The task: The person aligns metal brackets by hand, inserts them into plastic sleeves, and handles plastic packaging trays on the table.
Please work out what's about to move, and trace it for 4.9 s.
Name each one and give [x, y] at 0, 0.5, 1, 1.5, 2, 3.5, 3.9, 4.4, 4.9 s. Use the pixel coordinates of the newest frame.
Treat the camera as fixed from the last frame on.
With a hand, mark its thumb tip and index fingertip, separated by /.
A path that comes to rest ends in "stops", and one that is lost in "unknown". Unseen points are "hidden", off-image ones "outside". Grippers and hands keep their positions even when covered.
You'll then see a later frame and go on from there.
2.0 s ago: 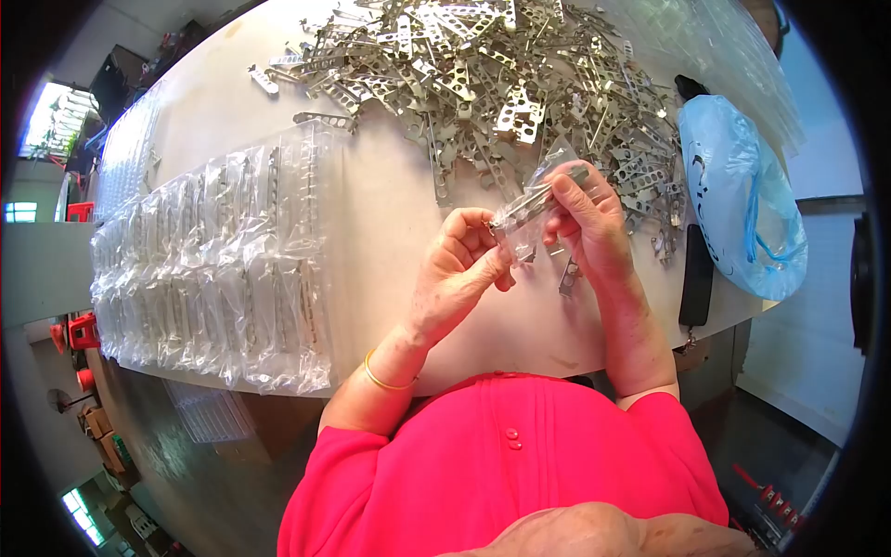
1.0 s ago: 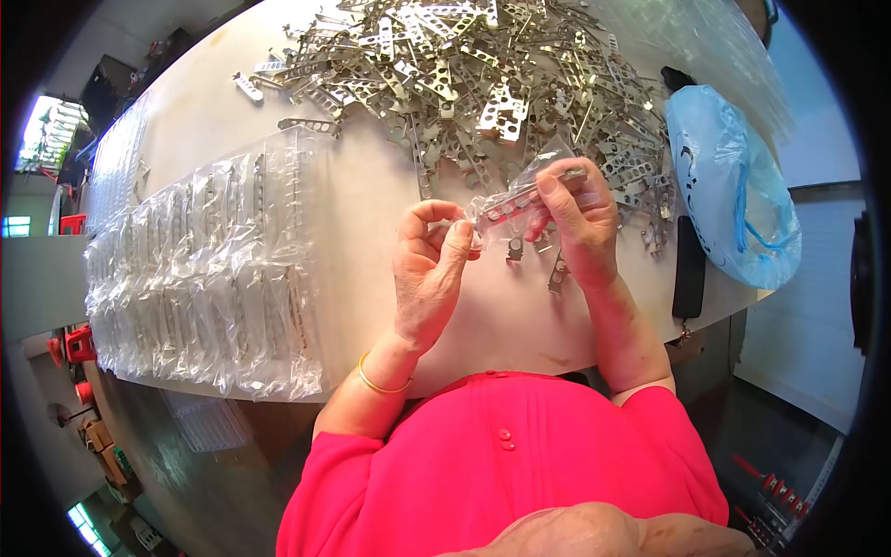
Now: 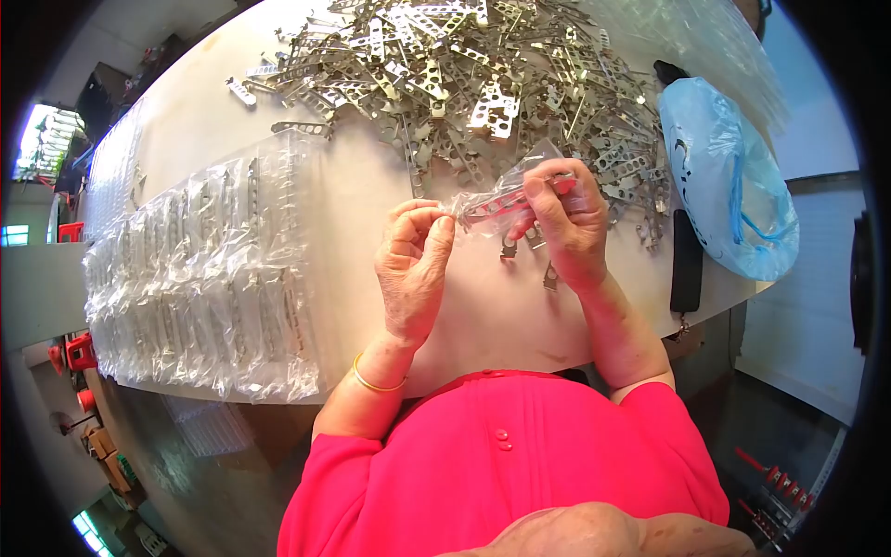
metal bracket in clear plastic sleeve: [510, 199] [511, 190] [512, 191] [514, 189] [512, 207] [231, 176] [268, 183] [275, 191] [284, 188]
left hand: [448, 223]/[452, 216] [430, 217]/[445, 210] [458, 232]/[458, 227] [428, 223]/[415, 221] [485, 238]/[477, 223] [225, 211]/[223, 214] [266, 194]/[264, 200] [279, 193]/[274, 200] [285, 195]/[277, 202]
right hand: [535, 187]/[533, 177] [552, 171]/[547, 165] [549, 175]/[546, 167] [554, 168]/[552, 164] [521, 202]/[516, 190] [448, 347]/[445, 338] [447, 342]/[446, 335] stops

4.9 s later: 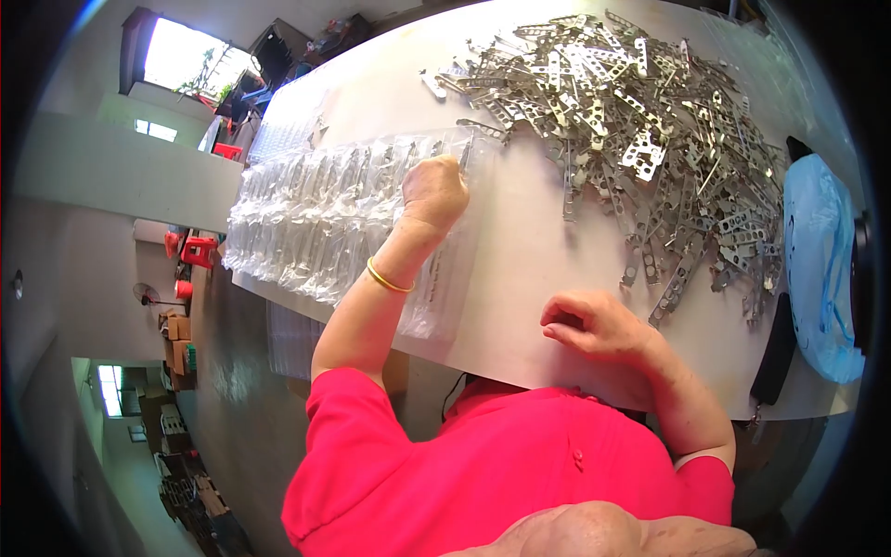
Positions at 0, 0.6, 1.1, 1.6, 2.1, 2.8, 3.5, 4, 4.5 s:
clear plastic packaging tray: [298, 336] [298, 336] [298, 336] [298, 336] [298, 336] [290, 339] [295, 340] [261, 364] [183, 325]
left hand: [460, 176]/[452, 179] [470, 173]/[458, 183] [453, 174]/[442, 176] [244, 285]/[248, 290] [418, 381]/[418, 382] [329, 360]/[320, 359] [324, 360]/[320, 357] [279, 380]/[279, 383] [225, 335]/[222, 335]
right hand: [555, 332]/[556, 323] [555, 334]/[556, 325] [553, 331]/[554, 322] [551, 320]/[549, 316] [551, 308]/[550, 306] [554, 293]/[553, 289] [552, 290]/[552, 289] [550, 288]/[551, 287] [540, 302]/[542, 296]

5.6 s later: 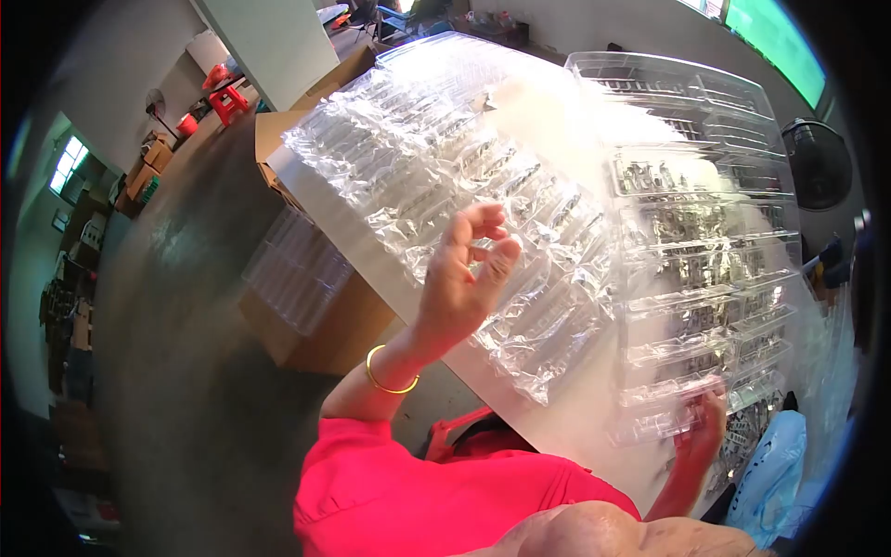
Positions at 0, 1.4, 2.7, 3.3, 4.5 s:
clear plastic packaging tray: [696, 244] [564, 253] [525, 242] [555, 236] [571, 250]
left hand: [517, 251]/[501, 211] [466, 264]/[464, 249] [406, 247]/[400, 256] [396, 245]/[393, 246] [413, 241]/[425, 239]
right hand: [713, 392]/[709, 383] [702, 366]/[686, 359] [641, 300]/[642, 293] [638, 295]/[655, 291] [640, 332]/[657, 309]

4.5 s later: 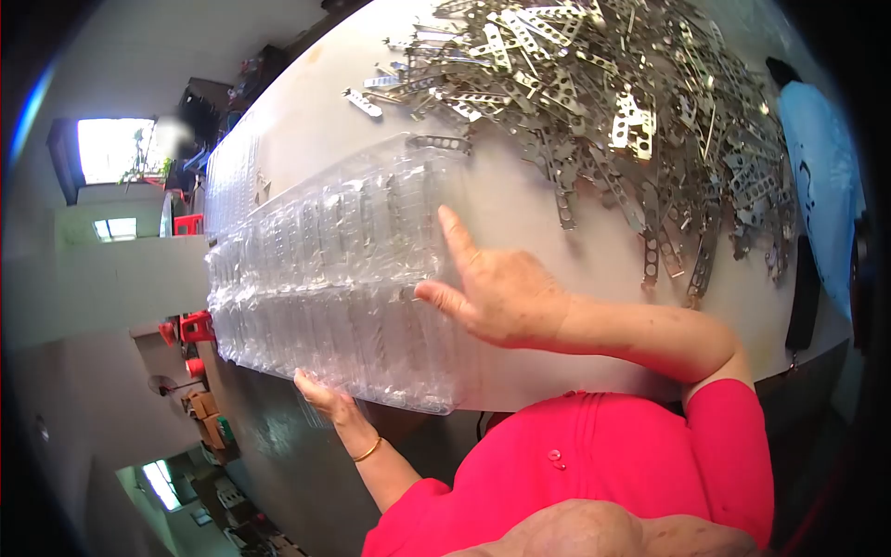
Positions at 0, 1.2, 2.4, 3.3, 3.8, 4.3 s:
clear plastic packaging tray: [341, 285] [333, 301] [335, 294] [346, 285] stops
left hand: [297, 370]/[309, 349] [299, 379]/[300, 370] [294, 379]/[297, 369] [512, 452]/[509, 455] [610, 371]/[620, 370] unknown
right hand: [434, 300]/[463, 223] [391, 167]/[396, 143] [396, 173]/[400, 138] outside outside outside

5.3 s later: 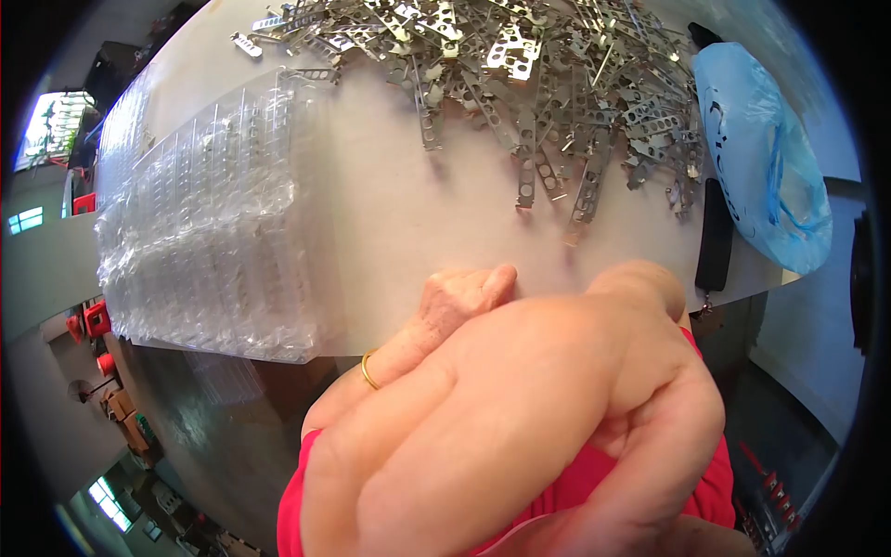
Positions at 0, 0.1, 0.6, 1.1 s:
right hand: outside outside outside [367, 515]/[364, 495]

